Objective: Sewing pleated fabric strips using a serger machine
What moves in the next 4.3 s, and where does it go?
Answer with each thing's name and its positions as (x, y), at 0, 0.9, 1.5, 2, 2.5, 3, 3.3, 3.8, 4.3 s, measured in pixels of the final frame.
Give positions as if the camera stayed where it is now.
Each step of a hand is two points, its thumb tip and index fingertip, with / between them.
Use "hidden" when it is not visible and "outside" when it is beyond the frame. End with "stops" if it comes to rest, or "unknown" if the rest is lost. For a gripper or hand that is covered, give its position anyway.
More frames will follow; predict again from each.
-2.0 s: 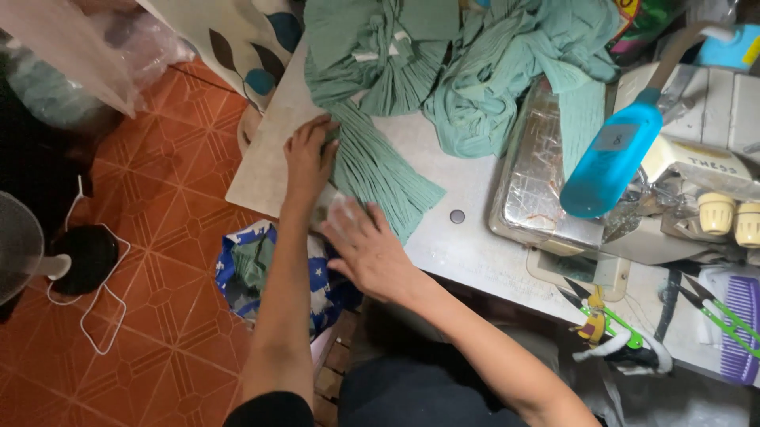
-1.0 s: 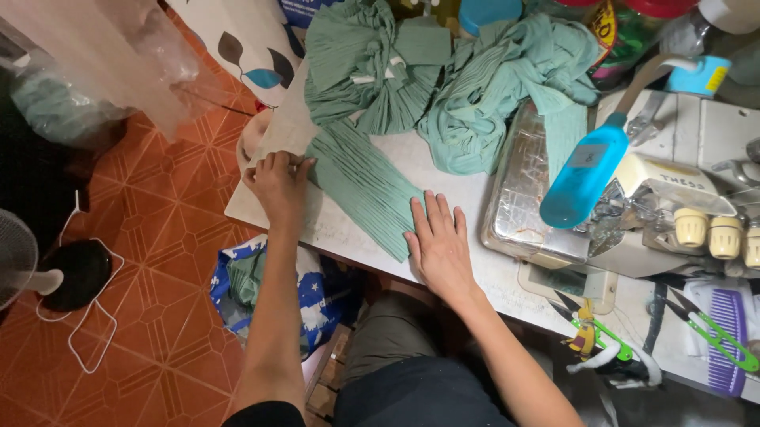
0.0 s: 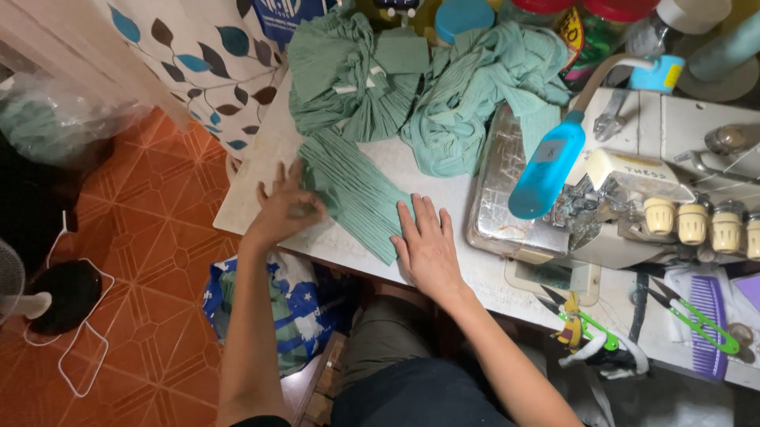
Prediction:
green pleated fabric strip: (350, 218) (561, 275) (556, 275) (547, 274) (561, 219) (548, 183) (531, 145) (575, 158) (575, 158)
left hand: (326, 216)/(324, 207) (551, 234)/(543, 232) (554, 210)/(547, 211) (552, 266)/(559, 207) (554, 203)/(554, 149) (509, 148)/(541, 102) (527, 124)/(519, 97) (396, 258)/(376, 240) (374, 250)/(372, 254)
right hand: (392, 237)/(400, 204) (510, 327)/(507, 305) (516, 338)/(547, 304) (516, 332)/(542, 301) (536, 284)/(557, 253) (544, 257)/(550, 228) (516, 287)/(507, 264) (509, 387)/(495, 398) (477, 309)/(462, 314)

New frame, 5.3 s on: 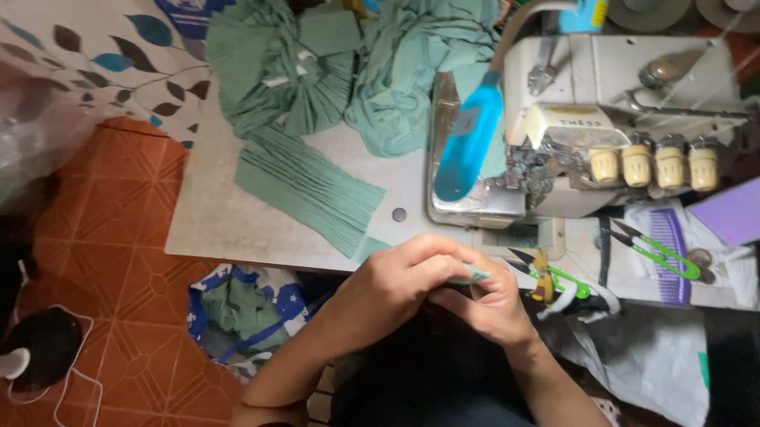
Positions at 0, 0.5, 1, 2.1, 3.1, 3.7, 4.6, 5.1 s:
green pleated fabric strip: (469, 274) (492, 246) (501, 236) (494, 173) (482, 113) stops
green pleated fabric strip: hidden hidden hidden hidden hidden (279, 213) (306, 219) (397, 244)
heap of chained green fabric strips: (418, 69) (418, 69) (418, 69) (416, 61) (418, 51) (413, 72) stops
left hand: (452, 271)/(475, 274) (496, 185)/(491, 185) (497, 174)/(498, 174) (445, 122)/(473, 94) (420, 105)/(424, 86) (335, 246)/(329, 251) (272, 203)/(274, 202) (373, 259)/(386, 246)
right hand: (432, 296)/(436, 247) (482, 287)/(475, 264) (495, 284)/(518, 248) (496, 235)/(502, 209) (490, 253)/(495, 218) (447, 278)/(436, 255) (347, 288)/(340, 251) (414, 213)/(376, 226)

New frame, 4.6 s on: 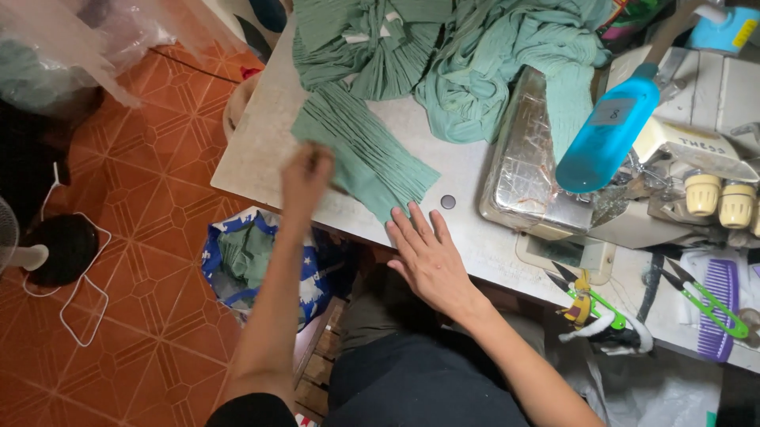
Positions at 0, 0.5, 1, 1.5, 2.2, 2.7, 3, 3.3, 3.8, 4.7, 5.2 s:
green pleated fabric strip: (360, 184) (465, 227) (551, 258) (562, 255) (567, 242) (564, 236) (568, 205) (567, 177) (560, 116) (575, 128) (575, 128)
green pleated fabric strip: hidden hidden hidden hidden hidden hidden hidden hidden hidden (339, 169) (545, 301)
heap of chained green fabric strips: (501, 59) (501, 59) (501, 59) (501, 59) (501, 59) (501, 59) (514, 47) (509, 45) (507, 37) (505, 57) (505, 57)
left hand: (330, 160)/(331, 159) (439, 236)/(454, 227) (519, 352)/(501, 343) (558, 267)/(575, 233) (565, 234)/(584, 195) (583, 194)/(573, 142) (585, 160)/(569, 107) (547, 115)/(557, 80) (548, 60)/(524, 59) (390, 220)/(378, 224) (541, 247)/(551, 240)
right hand: (386, 261)/(388, 223) (482, 201)/(439, 206) (553, 208)/(537, 182) (546, 248)/(551, 238) (541, 285)/(567, 257) (546, 280)/(571, 254) (553, 262)/(573, 236) (560, 242)/(567, 219) (547, 225)/(555, 201) (480, 272)/(469, 257) (510, 281)/(514, 257)

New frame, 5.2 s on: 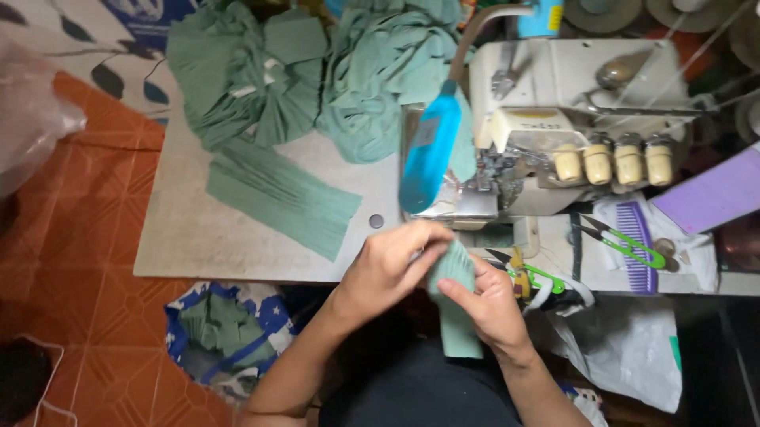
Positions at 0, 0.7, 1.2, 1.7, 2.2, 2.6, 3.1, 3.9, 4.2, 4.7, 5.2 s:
green pleated fabric strip: (457, 299) (477, 228) (473, 229) (467, 201) (463, 161) (435, 116) (429, 115) stops
green pleated fabric strip: hidden hidden hidden hidden hidden hidden hidden (255, 215) (253, 218) (261, 220) (398, 270)
heap of chained green fabric strips: (386, 77) (386, 77) (386, 77) (382, 66) (383, 56) (380, 55) (378, 72) stops
left hand: (444, 248)/(450, 239) (464, 176)/(457, 185) (479, 218)/(471, 167) (471, 165)/(459, 126) (438, 112)/(439, 69) (423, 65)/(401, 44) (349, 196)/(319, 202) (334, 254)/(318, 253) (315, 245)/(308, 252) (180, 173)/(190, 182) (429, 358)/(422, 352)
right hand: (441, 282)/(440, 257) (467, 267)/(473, 240) (464, 270)/(485, 232) (463, 256)/(479, 220) (468, 235)/(474, 205) (463, 226)/(471, 194) (469, 254)/(468, 225) (417, 273)/(406, 257) (329, 279)/(315, 257) (320, 294)/(313, 256) (398, 223)/(377, 213)

